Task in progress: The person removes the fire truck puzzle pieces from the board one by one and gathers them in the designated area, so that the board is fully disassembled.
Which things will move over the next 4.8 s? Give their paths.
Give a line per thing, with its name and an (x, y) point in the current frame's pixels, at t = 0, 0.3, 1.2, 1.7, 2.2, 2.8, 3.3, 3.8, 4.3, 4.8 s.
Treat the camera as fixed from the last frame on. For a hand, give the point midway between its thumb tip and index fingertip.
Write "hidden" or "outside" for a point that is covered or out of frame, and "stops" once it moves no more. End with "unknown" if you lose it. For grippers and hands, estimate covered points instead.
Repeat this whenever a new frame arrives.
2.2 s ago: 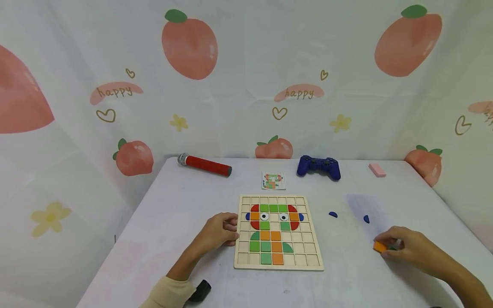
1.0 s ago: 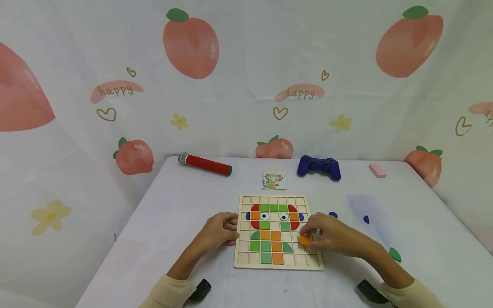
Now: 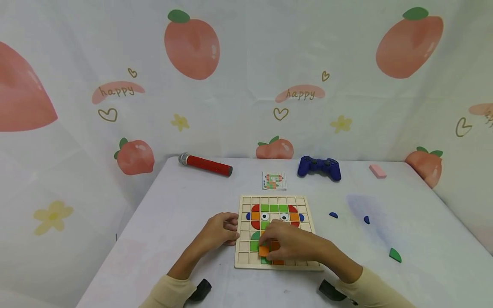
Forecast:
orange square puzzle piece: (263, 252) (257, 254) (254, 257) stops
right hand: (259, 256) (252, 259) (250, 262) (256, 259) (288, 248) (337, 242) (371, 248) (388, 253) stops

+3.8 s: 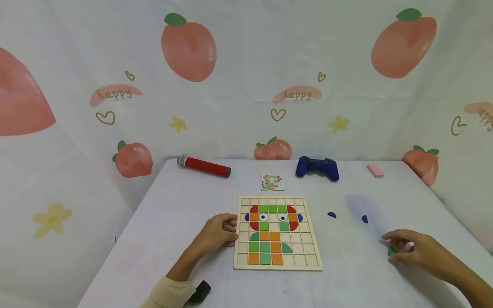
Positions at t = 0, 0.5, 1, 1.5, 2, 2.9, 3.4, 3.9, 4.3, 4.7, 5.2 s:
green quarter-circle puzzle piece: (392, 252) (393, 253) (392, 253) (392, 252) (390, 254) (366, 242) (322, 238) (286, 244) (266, 247) (249, 253) (242, 257)
right hand: (386, 252) (390, 251) (390, 252) (386, 251) (389, 255) (367, 246) (321, 242) (284, 247) (264, 252) (245, 259) (238, 263)

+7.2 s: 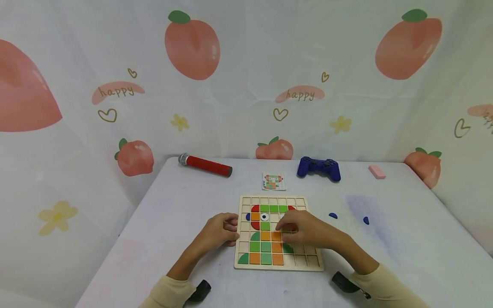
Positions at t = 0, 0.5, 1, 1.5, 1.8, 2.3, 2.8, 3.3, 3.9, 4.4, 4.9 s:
blue semicircle puzzle piece: (333, 215) (333, 215) (333, 215) (333, 215) (332, 216) (330, 217) (331, 218) (316, 220) (290, 225) (268, 232) (252, 239)
right hand: (277, 238) (311, 227) (330, 223) (333, 221) (332, 221) (327, 221) (327, 223) (313, 224) (286, 228) (263, 237) (245, 245)

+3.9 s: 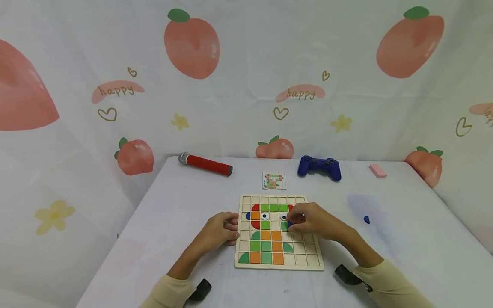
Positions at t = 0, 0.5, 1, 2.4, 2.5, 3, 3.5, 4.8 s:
blue semicircle puzzle piece: (290, 224) (268, 231) (252, 238) (242, 245) stops
right hand: (286, 228) (264, 236) (246, 245) (237, 248) (238, 247) (261, 236) (304, 225) (360, 213)

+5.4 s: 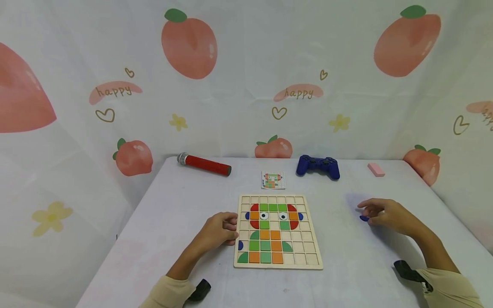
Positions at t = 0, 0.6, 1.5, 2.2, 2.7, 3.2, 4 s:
blue semicircle puzzle piece: (364, 218) (364, 220) (361, 218) (329, 220) (295, 224) (271, 226) hidden
right hand: (362, 217) (360, 219) (357, 220) (324, 221) (289, 226) (265, 230) unknown

